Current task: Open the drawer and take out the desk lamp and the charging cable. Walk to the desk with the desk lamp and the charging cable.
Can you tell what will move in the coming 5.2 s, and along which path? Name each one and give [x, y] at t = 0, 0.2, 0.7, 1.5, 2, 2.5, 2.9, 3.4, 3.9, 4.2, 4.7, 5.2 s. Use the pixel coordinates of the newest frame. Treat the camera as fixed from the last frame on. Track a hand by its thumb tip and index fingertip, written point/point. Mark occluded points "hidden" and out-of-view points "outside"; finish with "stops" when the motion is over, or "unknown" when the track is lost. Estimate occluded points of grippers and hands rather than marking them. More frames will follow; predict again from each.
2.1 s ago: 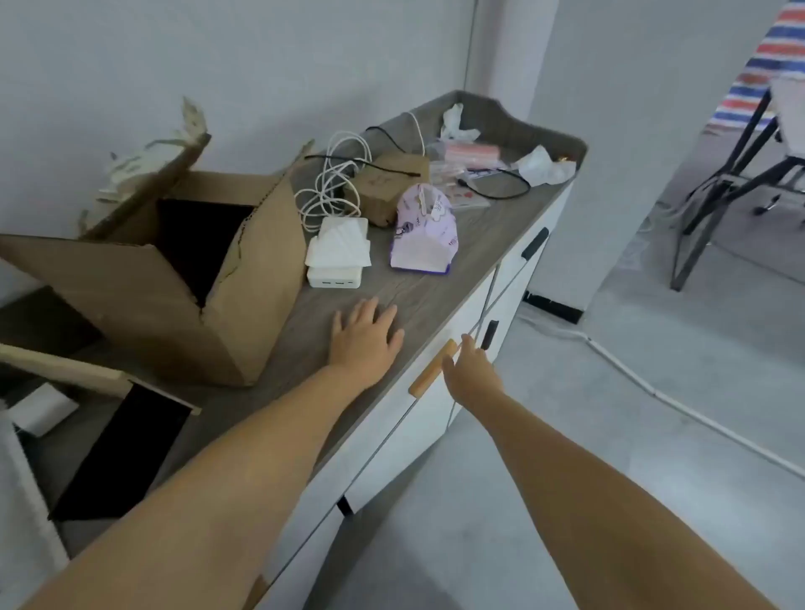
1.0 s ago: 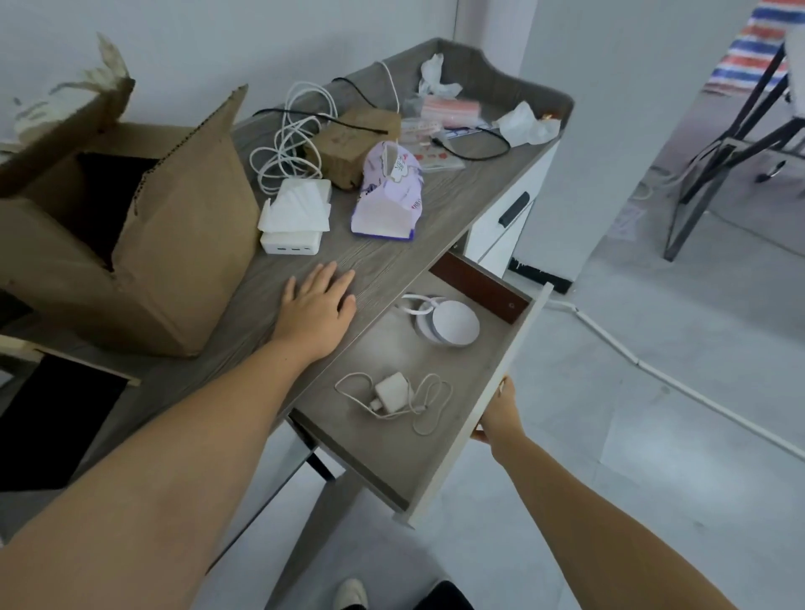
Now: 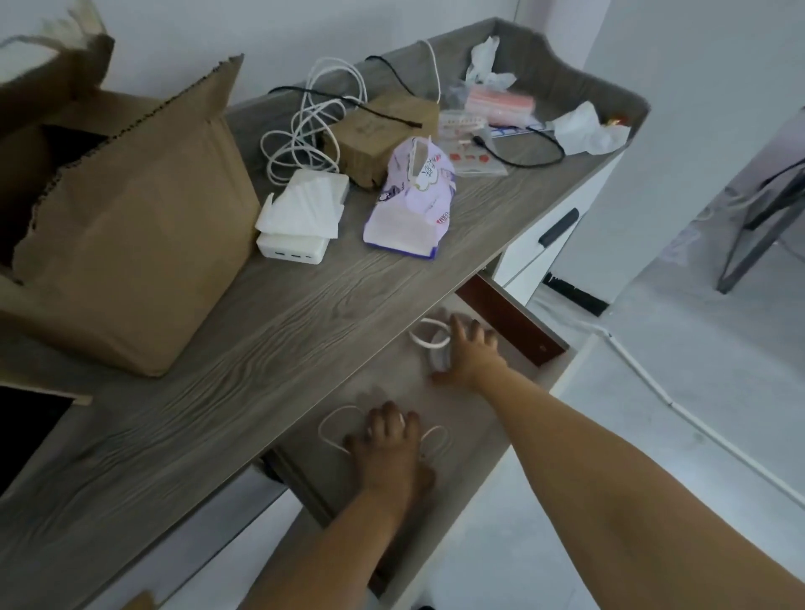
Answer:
white drawer with wooden handle: [459, 434] [459, 434] [459, 434] [417, 449] [396, 417] [355, 389] [367, 380] [367, 380] hidden hidden hidden hidden
white gooseneck desk lamp: [440, 350] [439, 352] [498, 341] [519, 494] [484, 436] [425, 375] [668, 366] outside outside outside outside outside
white charging cable with adapter: [384, 431] [375, 439] [440, 442] [330, 283] [318, 285] [313, 286] [543, 263] outside outside outside outside outside
left hand: [426, 467]/[407, 408] [401, 514]/[398, 469] [441, 447]/[455, 418] [342, 300]/[349, 267] [340, 310]/[335, 276] [333, 309]/[329, 283] [523, 287]/[526, 256] outside outside outside outside outside
right hand: [430, 380]/[453, 313] [430, 384]/[452, 326] [496, 378]/[513, 312] [514, 441]/[504, 460] [492, 397]/[472, 407] [424, 343]/[421, 362] [623, 341]/[704, 333] outside outside outside outside outside

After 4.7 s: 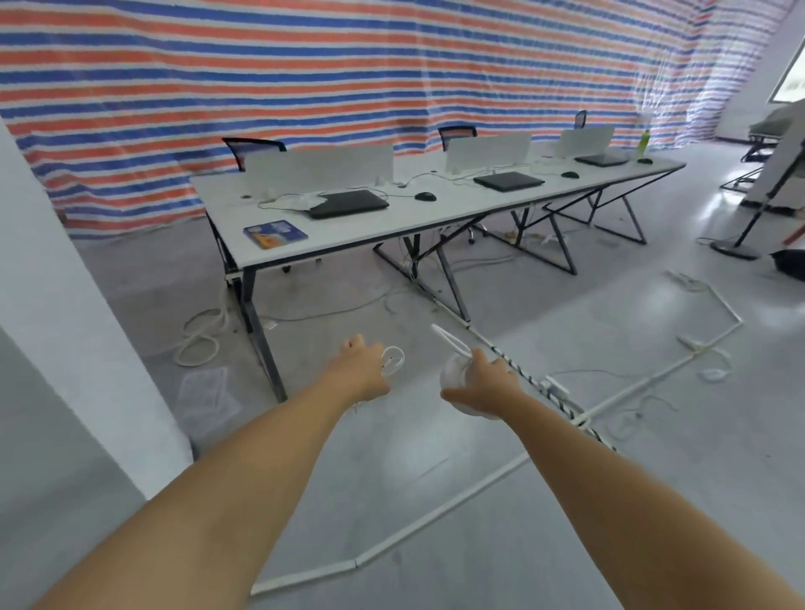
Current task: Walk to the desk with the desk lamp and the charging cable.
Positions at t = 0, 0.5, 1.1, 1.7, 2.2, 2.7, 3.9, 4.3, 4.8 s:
white gooseneck desk lamp: [455, 370] [455, 256] [485, 206] [545, 184] [577, 168] [617, 157] [635, 145] [612, 144] [590, 150]
white charging cable with adapter: [386, 362] [413, 262] [461, 214] [519, 190] [553, 175] [594, 168] [608, 160] [586, 160] [571, 165]
left hand: [378, 383]/[374, 364] [407, 273]/[404, 263] [456, 218]/[456, 213] [515, 193]/[514, 189] [548, 177]/[549, 175] [591, 170]/[590, 168] [609, 161]/[604, 160] [589, 161]/[582, 161] [574, 166]/[568, 166]
right hand: [441, 392]/[470, 359] [445, 281]/[468, 267] [478, 225]/[497, 222] [538, 200]/[552, 197] [571, 181]/[583, 180] [611, 170]/[619, 169] [629, 157]/[631, 153] [606, 156]/[604, 153] [585, 163]/[580, 161]

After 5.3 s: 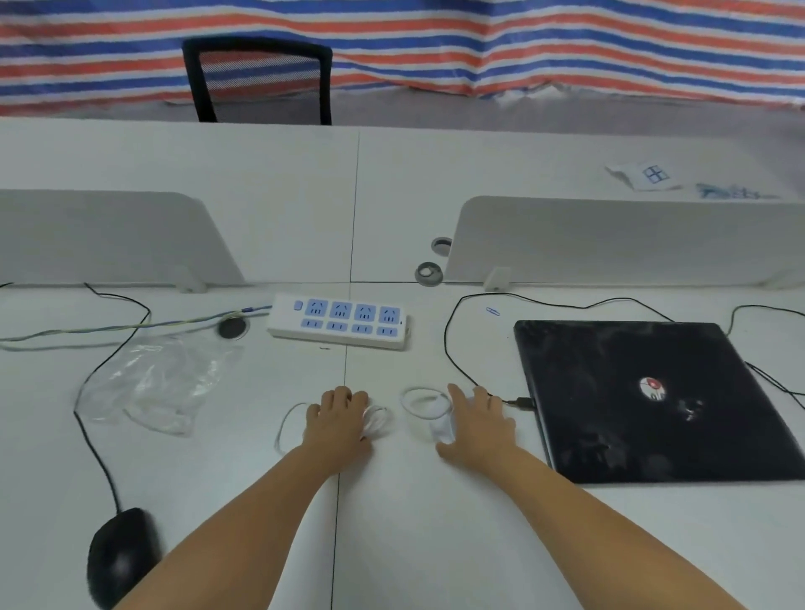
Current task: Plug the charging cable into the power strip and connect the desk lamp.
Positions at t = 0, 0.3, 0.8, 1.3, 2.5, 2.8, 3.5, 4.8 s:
white charging cable with adapter: [365, 420] [369, 423] [316, 433] [328, 388] [328, 371] [342, 368] [337, 372] [347, 359]
left hand: [361, 437]/[361, 399] [371, 446]/[362, 381] [256, 429]/[267, 424] [278, 451]/[296, 430] [289, 446]/[293, 463] [303, 451]/[319, 463] [324, 448]/[341, 444] [378, 408]/[383, 433]
right hand: [435, 442]/[452, 385] [418, 443]/[442, 368] [336, 433]/[329, 398] [313, 369]/[337, 345] [384, 311]/[380, 297] [362, 310]/[363, 295] [360, 316]/[354, 297] [439, 452]/[463, 389]

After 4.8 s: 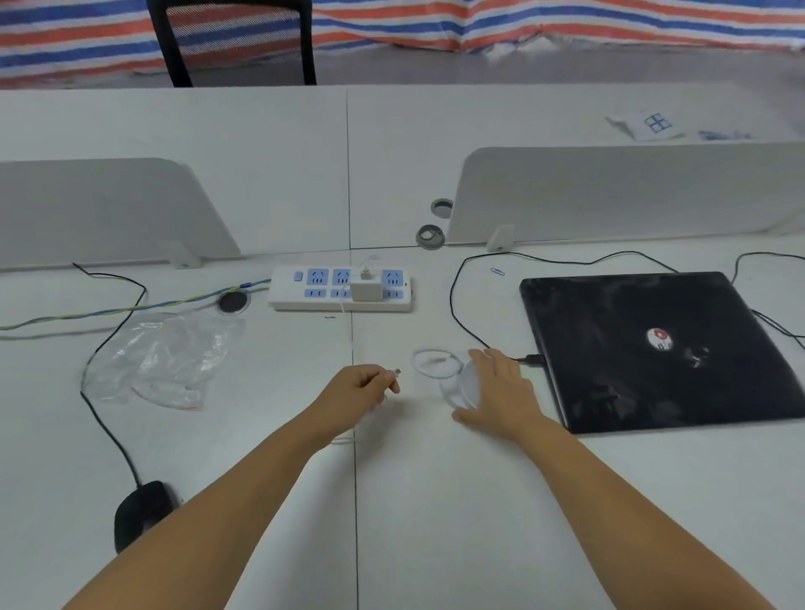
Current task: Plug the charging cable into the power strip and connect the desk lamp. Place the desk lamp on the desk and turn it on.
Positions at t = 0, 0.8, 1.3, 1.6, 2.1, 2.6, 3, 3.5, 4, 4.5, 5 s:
white gooseneck desk lamp: [460, 384] [470, 372] [465, 392] [459, 393] [472, 391] [479, 398] [485, 389] [490, 363] [503, 356] [495, 342] [497, 325]
white charging cable with adapter: [357, 325] [363, 360] [345, 367] [343, 370] [361, 324] [398, 339] stops
left hand: [391, 371]/[398, 396] [414, 322]/[417, 359] [413, 347]/[389, 378] [418, 360]/[374, 377] [422, 383]/[413, 385] [453, 429]/[439, 408] [485, 429]/[455, 403] [495, 413]/[462, 359] stops
right hand: [452, 411]/[472, 349] [446, 407]/[464, 318] [453, 431]/[458, 338] [457, 431]/[452, 332] [473, 426]/[466, 350] [481, 433]/[474, 367] [478, 411]/[478, 357] [492, 359]/[476, 304] [516, 358]/[470, 284] [509, 335]/[463, 269] [566, 275]/[540, 301]

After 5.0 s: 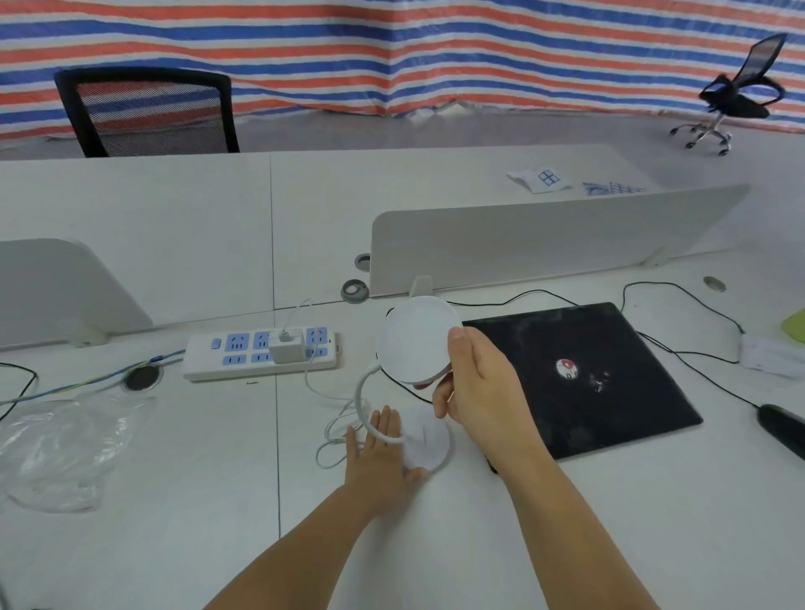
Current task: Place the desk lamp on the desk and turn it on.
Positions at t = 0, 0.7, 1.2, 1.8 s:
left hand: [421, 460]/[390, 406] [423, 455]/[386, 394] [391, 526]/[384, 490] [391, 525]/[384, 488]
right hand: [451, 329]/[435, 354] [479, 315]/[454, 324] [444, 460]/[450, 428] [433, 456]/[442, 420]

